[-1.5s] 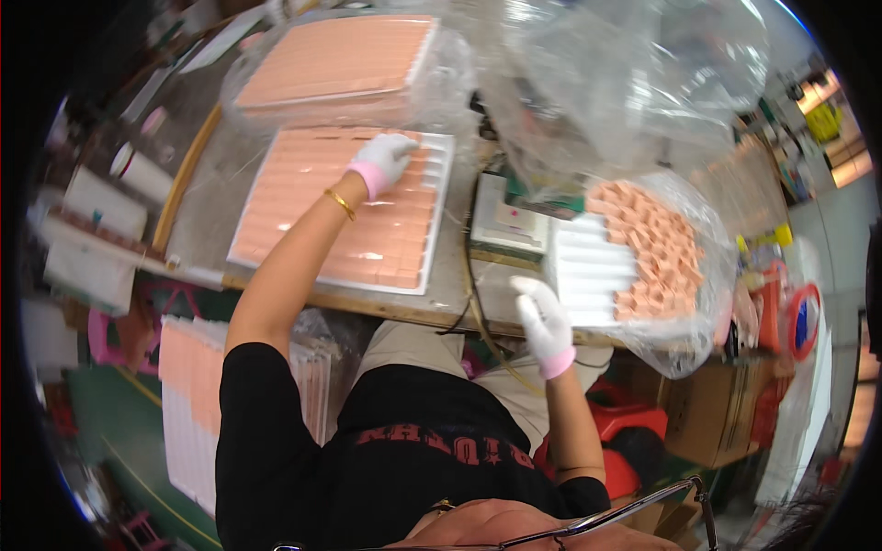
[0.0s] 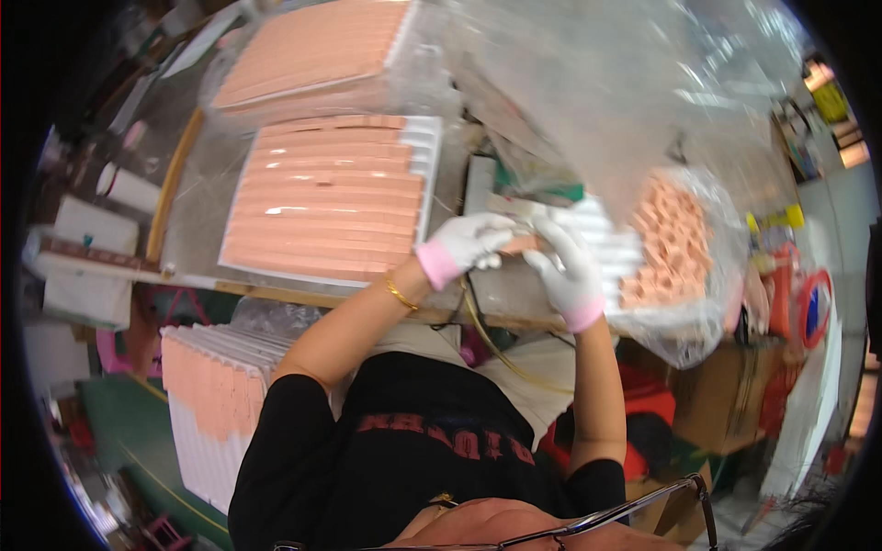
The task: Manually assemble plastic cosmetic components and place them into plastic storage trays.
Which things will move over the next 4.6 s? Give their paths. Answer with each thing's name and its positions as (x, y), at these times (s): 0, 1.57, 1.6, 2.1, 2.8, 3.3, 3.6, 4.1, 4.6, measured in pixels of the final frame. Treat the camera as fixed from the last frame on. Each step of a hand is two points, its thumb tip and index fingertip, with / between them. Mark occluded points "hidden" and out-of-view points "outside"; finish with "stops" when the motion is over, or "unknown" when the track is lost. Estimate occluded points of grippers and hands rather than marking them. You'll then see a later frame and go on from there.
peach plastic cosmetic shell: hidden (398, 149) (398, 144) (468, 168) (527, 259) (544, 218) (518, 206) hidden hidden
peach plastic cosmetic shell: hidden hidden hidden hidden hidden hidden (419, 180) (506, 236) (529, 257)
peach plastic insert: hidden hidden hidden (653, 282) (550, 255) hidden hidden hidden hidden
peach plastic insert: hidden hidden hidden hidden hidden hidden hidden (635, 292) (552, 257)
left hand: (514, 234)/(523, 235) (400, 155)/(402, 148) (402, 153)/(404, 146) (466, 175)/(462, 162) (521, 274)/(525, 252) (471, 216)/(477, 185) (423, 185)/(425, 169) (509, 248)/(512, 222) (523, 272)/(532, 247)
right hand: (536, 259)/(544, 226) (547, 233)/(562, 219) (564, 240)/(578, 227) (641, 278)/(658, 282) (543, 270)/(549, 243) (533, 237)/(544, 220) (538, 216)/(552, 197) (624, 289)/(634, 283) (548, 267)/(555, 244)

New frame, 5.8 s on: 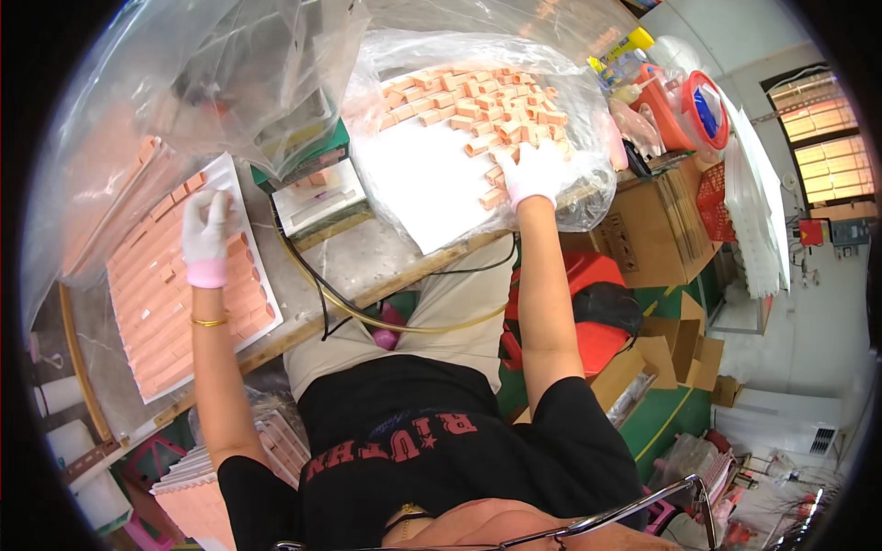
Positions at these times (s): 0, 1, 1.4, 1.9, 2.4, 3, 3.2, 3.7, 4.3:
peach plastic cosmetic shell: (209, 211) (324, 216) (318, 178) (316, 180) (316, 180) hidden hidden hidden hidden
peach plastic cosmetic shell: hidden hidden (217, 235) (269, 207) (359, 220) (324, 181) hidden hidden hidden
peach plastic insert: hidden hidden hidden (495, 175) (370, 198) hidden hidden hidden hidden
bunch of assembled peach cosmetic caps: hidden hidden hidden hidden hidden (272, 175) (273, 176) (271, 175) (296, 196)
left hand: (224, 196)/(223, 197) (306, 216)/(319, 201) (221, 238)/(213, 224) (265, 202)/(269, 196) (339, 207)/(366, 202) (285, 198)/(266, 166) (285, 196)/(266, 165) (286, 185)/(266, 159) (314, 201)/(295, 188)
right hand: (502, 154)/(524, 145) (338, 226)/(338, 201) (329, 185)/(335, 161) (485, 179)/(501, 172) (367, 213)/(366, 185) (322, 181)/(326, 157) (318, 186)/(322, 157) (312, 183)/(320, 156) (324, 208)/(322, 180)

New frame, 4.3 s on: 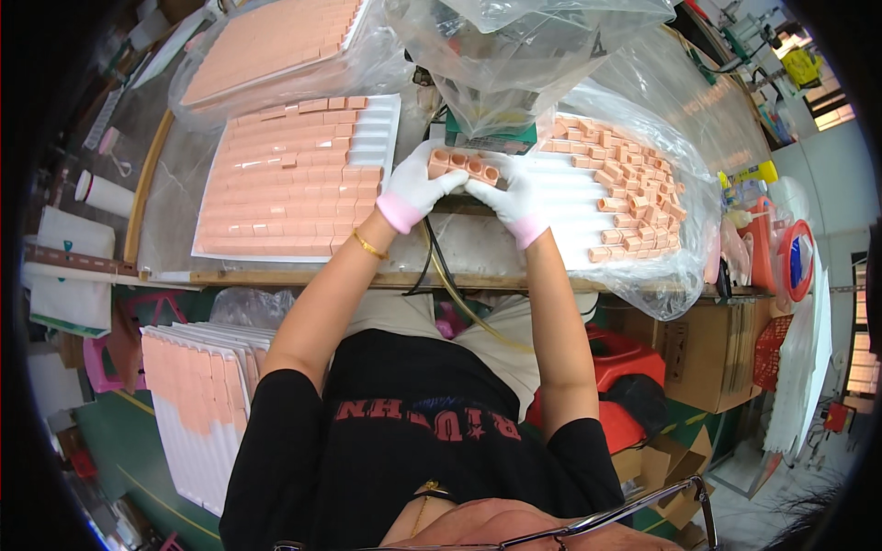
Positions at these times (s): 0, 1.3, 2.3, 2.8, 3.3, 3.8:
bunch of assembled peach cosmetic caps: (448, 163) (146, 415) (167, 413) stops
bunch of assembled peach cosmetic caps: (482, 171) (434, 175) (281, 329) (218, 432) (223, 435) (221, 439)
left hand: (465, 175)/(450, 156) (152, 400)/(141, 398) (145, 453)/(149, 429) (210, 487)/(198, 449) (210, 492)/(194, 451) (210, 484)/(193, 442)
right hand: (467, 186)/(473, 163) (439, 186)/(440, 160) (297, 346)/(279, 321) (230, 437)/(213, 431) (237, 439)/(220, 437) (228, 428)/(211, 430)

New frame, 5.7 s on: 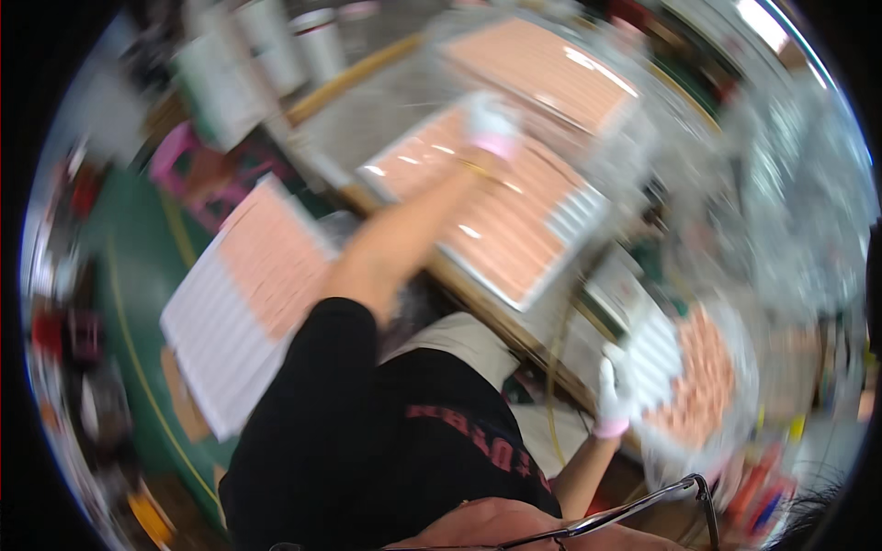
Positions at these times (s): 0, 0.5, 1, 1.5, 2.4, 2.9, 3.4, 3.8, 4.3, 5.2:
peach plastic cosmetic shell: (520, 183) (520, 183) (518, 183) (521, 178) (616, 332) (634, 299) hidden hidden hidden hidden
peach plastic cosmetic shell: hidden hidden hidden hidden hidden (557, 242) (613, 302) (622, 340) (620, 330) (635, 303)
peach plastic insert: hidden hidden hidden hidden hidden hidden (676, 389) (640, 346) hidden hidden
left hand: (507, 106)/(507, 105) (513, 169)/(516, 162) (502, 179)/(508, 173) (509, 177)/(514, 169) (601, 336)/(616, 318) (555, 248)/(560, 235) (614, 295)/(612, 294) (621, 323)/(624, 334) (610, 312)/(613, 310) (599, 322)/(608, 307)
right hand: (605, 365)/(607, 354) (659, 424)/(661, 416) (695, 384)/(700, 383) (681, 384)/(694, 384) (609, 337)/(628, 325) (636, 309)/(650, 307) (668, 391)/(680, 379) (632, 346)/(645, 331) (608, 331)/(625, 319) (639, 415)/(651, 420)

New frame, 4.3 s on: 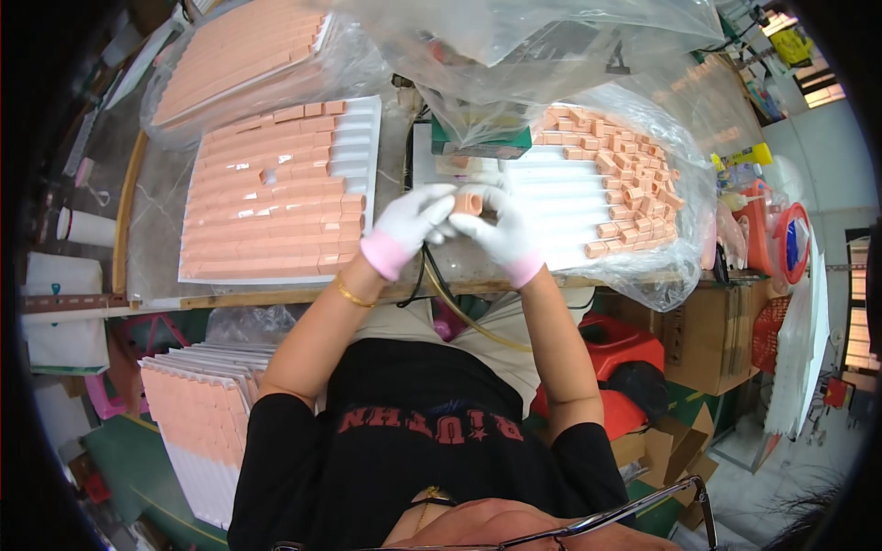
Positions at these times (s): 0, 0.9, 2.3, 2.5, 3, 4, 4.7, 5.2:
peach plastic cosmetic shell: (467, 204) (462, 163) hidden hidden hidden hidden hidden hidden
peach plastic cosmetic shell: hidden (442, 203) (470, 161) (470, 161) hidden hidden hidden hidden
peach plastic cosmetic shell: hidden hidden (349, 207) (432, 197) (472, 211) (459, 162) hidden hidden
peach plastic cosmetic shell: hidden hidden hidden hidden hidden (387, 210) (455, 219) (463, 227)
peach plastic insert: hidden hidden hidden (616, 183) (490, 206) hidden hidden hidden
peach plastic insert: hidden hidden hidden hidden hidden hidden (496, 206) (479, 227)
left hand: (440, 199)/(448, 189) (441, 215)/(439, 192) (351, 214)/(344, 193) (418, 188)/(425, 185) (454, 197)/(479, 197) (387, 211)/(386, 204) (463, 227)/(458, 199) (460, 231)/(463, 199)
right hand: (457, 216)/(466, 186) (575, 248)/(594, 242) (623, 188)/(628, 178) (608, 195)/(605, 175) (480, 224)/(484, 193) (632, 202)/(648, 194) (495, 223)/(496, 183) (479, 233)/(464, 196)

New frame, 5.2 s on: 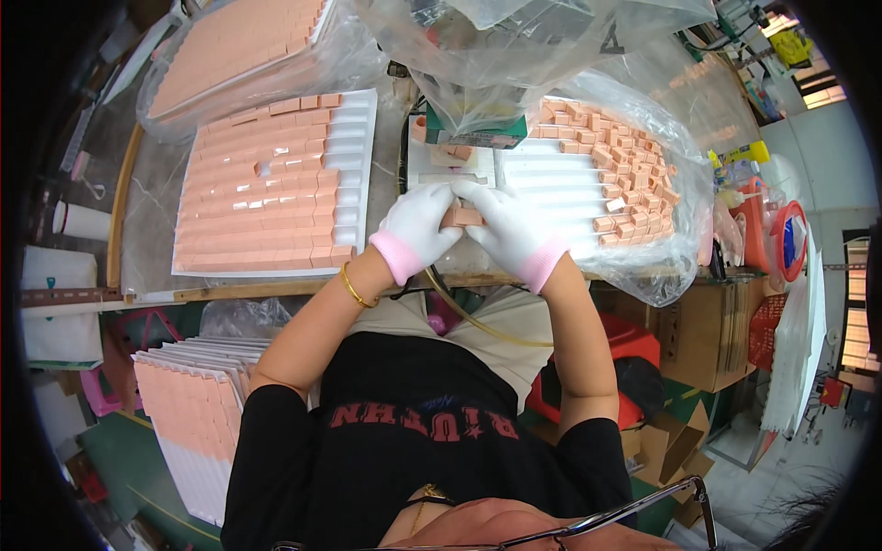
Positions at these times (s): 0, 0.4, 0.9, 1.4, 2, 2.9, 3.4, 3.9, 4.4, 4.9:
peach plastic cosmetic shell: (456, 216) (465, 211) (464, 151) hidden hidden hidden hidden hidden hidden hidden
bunch of assembled peach cosmetic caps: hidden hidden (410, 122) (409, 122) (411, 135) (225, 291) (196, 439) (197, 456) stops
bunch of assembled peach cosmetic caps: hidden hidden hidden (457, 152) (461, 150) (437, 195) (364, 229) (282, 380) (239, 444) (243, 453)
left hand: (453, 221)/(457, 188) (459, 230)/(465, 195) (410, 146)/(398, 107) (407, 148)/(396, 106) (427, 143)/(409, 119) (250, 300)/(231, 272) (198, 447)/(186, 440) (262, 390)/(249, 365) (199, 441)/(186, 430) (156, 411)/(158, 411)
right hand: (473, 222)/(458, 185) (466, 232)/(467, 184) (464, 162)/(473, 144) (453, 154)/(469, 131) (456, 159)/(464, 137) (434, 208)/(428, 178) (368, 238)/(357, 210) (297, 375)/(277, 358) (256, 442)/(232, 431) (265, 453)/(245, 452)

